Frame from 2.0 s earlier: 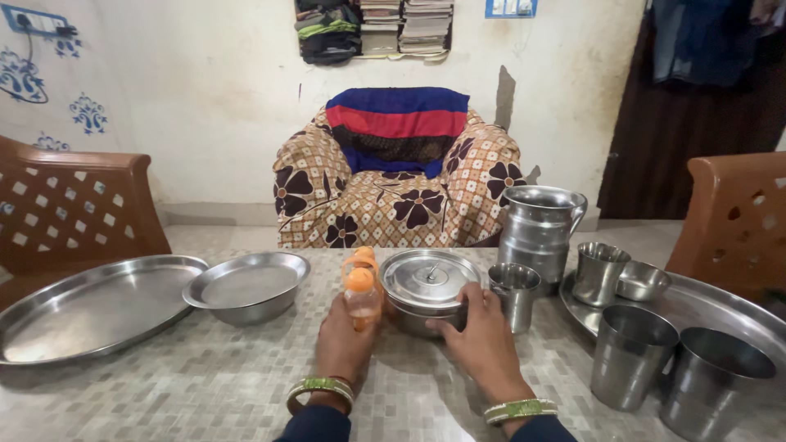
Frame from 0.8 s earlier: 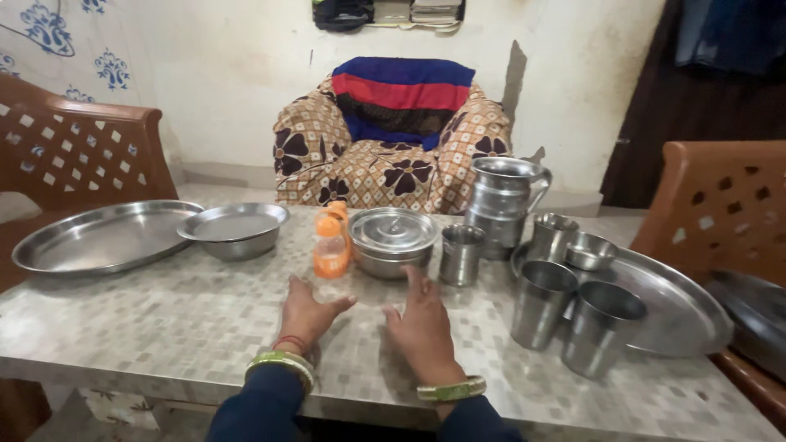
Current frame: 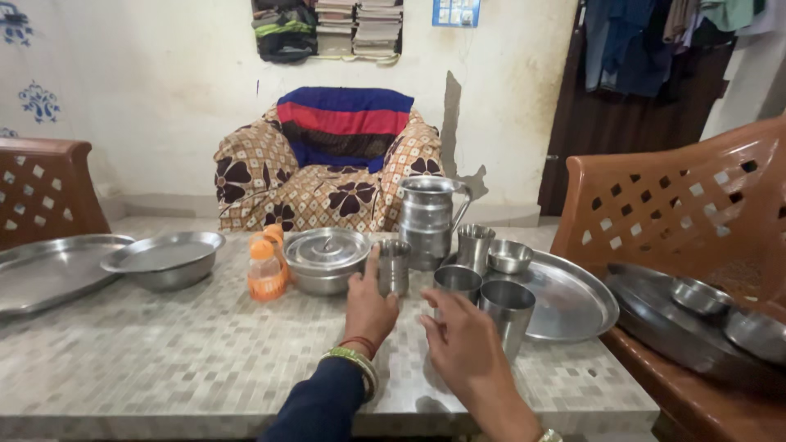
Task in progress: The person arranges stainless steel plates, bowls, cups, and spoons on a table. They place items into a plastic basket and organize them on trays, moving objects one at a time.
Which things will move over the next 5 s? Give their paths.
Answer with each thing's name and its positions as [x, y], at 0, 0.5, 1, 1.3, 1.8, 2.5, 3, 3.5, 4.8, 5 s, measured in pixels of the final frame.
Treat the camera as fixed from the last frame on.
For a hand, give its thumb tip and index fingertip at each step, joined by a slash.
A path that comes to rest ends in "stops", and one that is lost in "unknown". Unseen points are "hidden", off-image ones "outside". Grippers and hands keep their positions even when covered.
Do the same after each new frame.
small ribbed steel tumbler: [393, 266] [386, 265] [350, 283] [245, 306] [116, 320] [90, 307] [76, 313] stops
deep steel bowl: [757, 334] [757, 334] [757, 334] [757, 334] [757, 334] [757, 334] [757, 334] [757, 334] [727, 316] [725, 318]
left hand: [393, 298]/[372, 245] [396, 276]/[383, 267] [370, 284]/[340, 285] [271, 297]/[217, 264] [153, 326]/[109, 306] [137, 323]/[44, 319] [162, 360]/[85, 353] [376, 326]/[363, 290] [641, 333]/[638, 301] [644, 334]/[642, 305]
right hand: [422, 319]/[425, 291] [412, 321]/[413, 293] [361, 347]/[380, 297] [266, 357]/[282, 338] [157, 372]/[175, 338] [141, 358]/[147, 331] [167, 415]/[170, 375] [394, 397]/[383, 388] [692, 323]/[713, 306] [708, 313]/[725, 312]

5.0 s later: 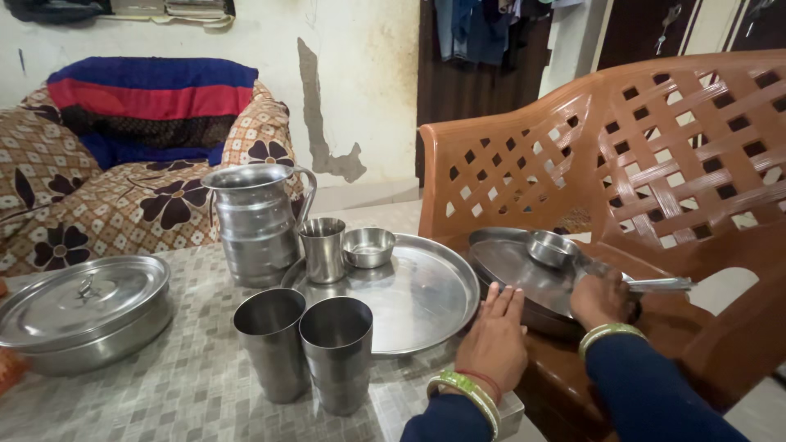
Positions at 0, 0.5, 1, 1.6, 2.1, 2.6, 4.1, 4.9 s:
deep steel bowl: [598, 277] [581, 273] [567, 271] [546, 224] [241, 382] hidden outside outside
left hand: [523, 328]/[519, 292] [517, 329]/[515, 301] [508, 331]/[512, 305] [500, 356]/[517, 332] outside outside outside outside
right hand: [582, 273]/[597, 268] [578, 273]/[594, 273] [600, 268]/[598, 274] [572, 218]/[561, 214] [382, 367]/[373, 331] outside outside outside

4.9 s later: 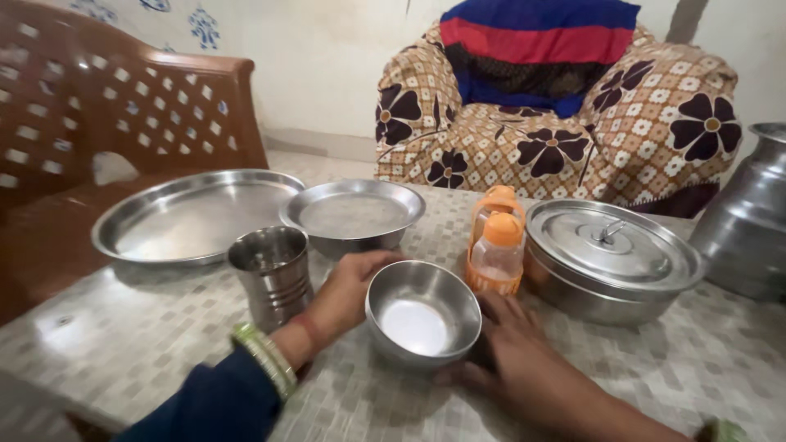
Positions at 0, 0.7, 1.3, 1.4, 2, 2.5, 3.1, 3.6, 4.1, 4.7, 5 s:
small ribbed steel tumbler: [273, 276] [273, 276] [273, 276] [273, 276] [273, 276] [273, 276] [273, 276] [273, 276] [273, 276] [175, 252] [48, 183]
small steel bowl: [422, 309] [412, 327] [431, 306] [433, 302] [425, 293] [428, 275] [196, 192] [213, 222] stops
deep steel bowl: [422, 327] [416, 342] [437, 324] [444, 321] [436, 314] [437, 319] [418, 299] [400, 301] [389, 297] [322, 295] [311, 288]
left hand: [404, 277]/[415, 265] [369, 289]/[386, 282] [391, 264]/[401, 266] [399, 310]/[400, 300] [406, 351]/[405, 340] [421, 333]/[413, 307] [195, 210]/[192, 197] [213, 230]/[218, 226] [179, 215]/[198, 202] [188, 278]/[151, 264] [85, 201]/[23, 186]
right hand: [446, 378]/[449, 300] [427, 387]/[413, 304] [437, 368]/[472, 344] [437, 362]/[473, 338] [427, 357]/[444, 290] [438, 349]/[462, 248] [405, 361]/[410, 291] [392, 366]/[394, 326] [387, 360]/[389, 331] [302, 359]/[315, 338] [290, 344]/[306, 327]

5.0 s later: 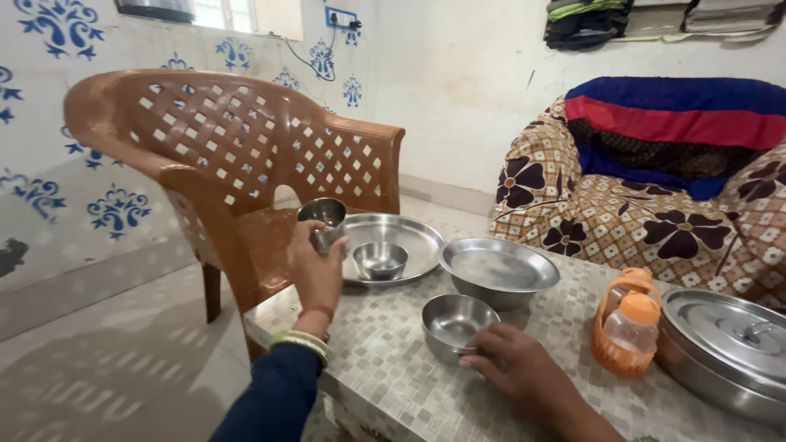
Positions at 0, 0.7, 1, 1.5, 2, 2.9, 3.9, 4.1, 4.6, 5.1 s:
orange condiment caddy with shakers: [628, 324] [628, 324] [628, 324] [628, 324] [628, 324] [628, 324] [628, 324] [627, 317] [619, 311] [588, 306]
round steel container with lid: [731, 354] [731, 354] [731, 354] [731, 354] [735, 352] outside outside stops
small ribbed steel tumbler: [323, 225] [335, 247] stops
steel bowl covered with a plate: [500, 270] [500, 270] [500, 270] [500, 270] [500, 270] [500, 270] [500, 270] [501, 263] [493, 265] [484, 265]
left hand: [345, 240]/[322, 227] [349, 252]/[328, 237] [368, 253]/[354, 234] [545, 328]/[536, 316] [703, 415]/[693, 387] outside [547, 319]/[544, 281] [531, 294]/[523, 282] [528, 294]/[519, 295] [522, 291]/[514, 295]
right hand: [466, 361]/[472, 353] [466, 364]/[468, 356] [462, 366]/[466, 345] [570, 351]/[574, 343] [777, 424]/outside outside [667, 381]/[720, 330] [623, 351]/[704, 305] [590, 338]/[676, 305] [572, 328]/[634, 297]

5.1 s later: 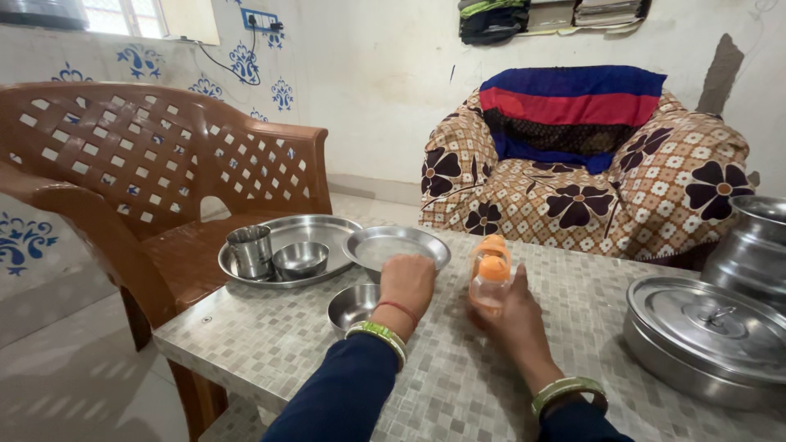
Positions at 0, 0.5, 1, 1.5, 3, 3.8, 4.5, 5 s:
orange condiment caddy with shakers: [490, 277] [467, 275] [467, 277] [548, 304] [400, 262] [249, 310] [245, 300] [254, 292]
deep steel bowl: [352, 308] [352, 308] [352, 308] [352, 308] [352, 308] [352, 308] [352, 308] [365, 319]
left hand: [430, 271]/[424, 276] [414, 270]/[413, 275] [455, 283]/[452, 281] [556, 322]/[544, 291] [383, 283]/[362, 234] [232, 329]/[220, 294] [226, 326]/[199, 303] [274, 361]/[244, 325]
right hand: [470, 299]/[523, 263] [454, 296]/[489, 262] [464, 310]/[487, 296] [550, 337]/[574, 330] [437, 300]/[443, 263] [266, 345]/[279, 326] [270, 367]/[260, 332] [344, 364]/[345, 344]

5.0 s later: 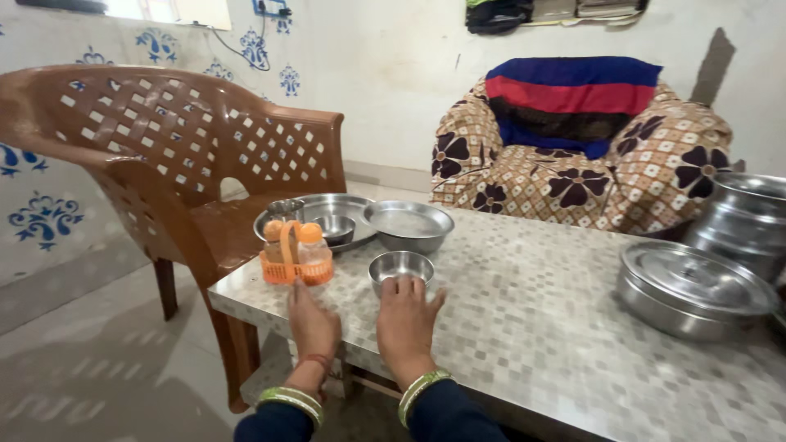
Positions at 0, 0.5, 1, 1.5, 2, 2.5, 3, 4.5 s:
deep steel bowl: [400, 273] [516, 295] [695, 343] [691, 332] stops
left hand: [324, 307]/[297, 277] [465, 317]/[452, 284] [654, 364]/[647, 321] outside outside outside outside outside
right hand: [390, 303]/[390, 288] [503, 333]/[503, 317] [685, 388]/[691, 362] outside outside outside outside outside

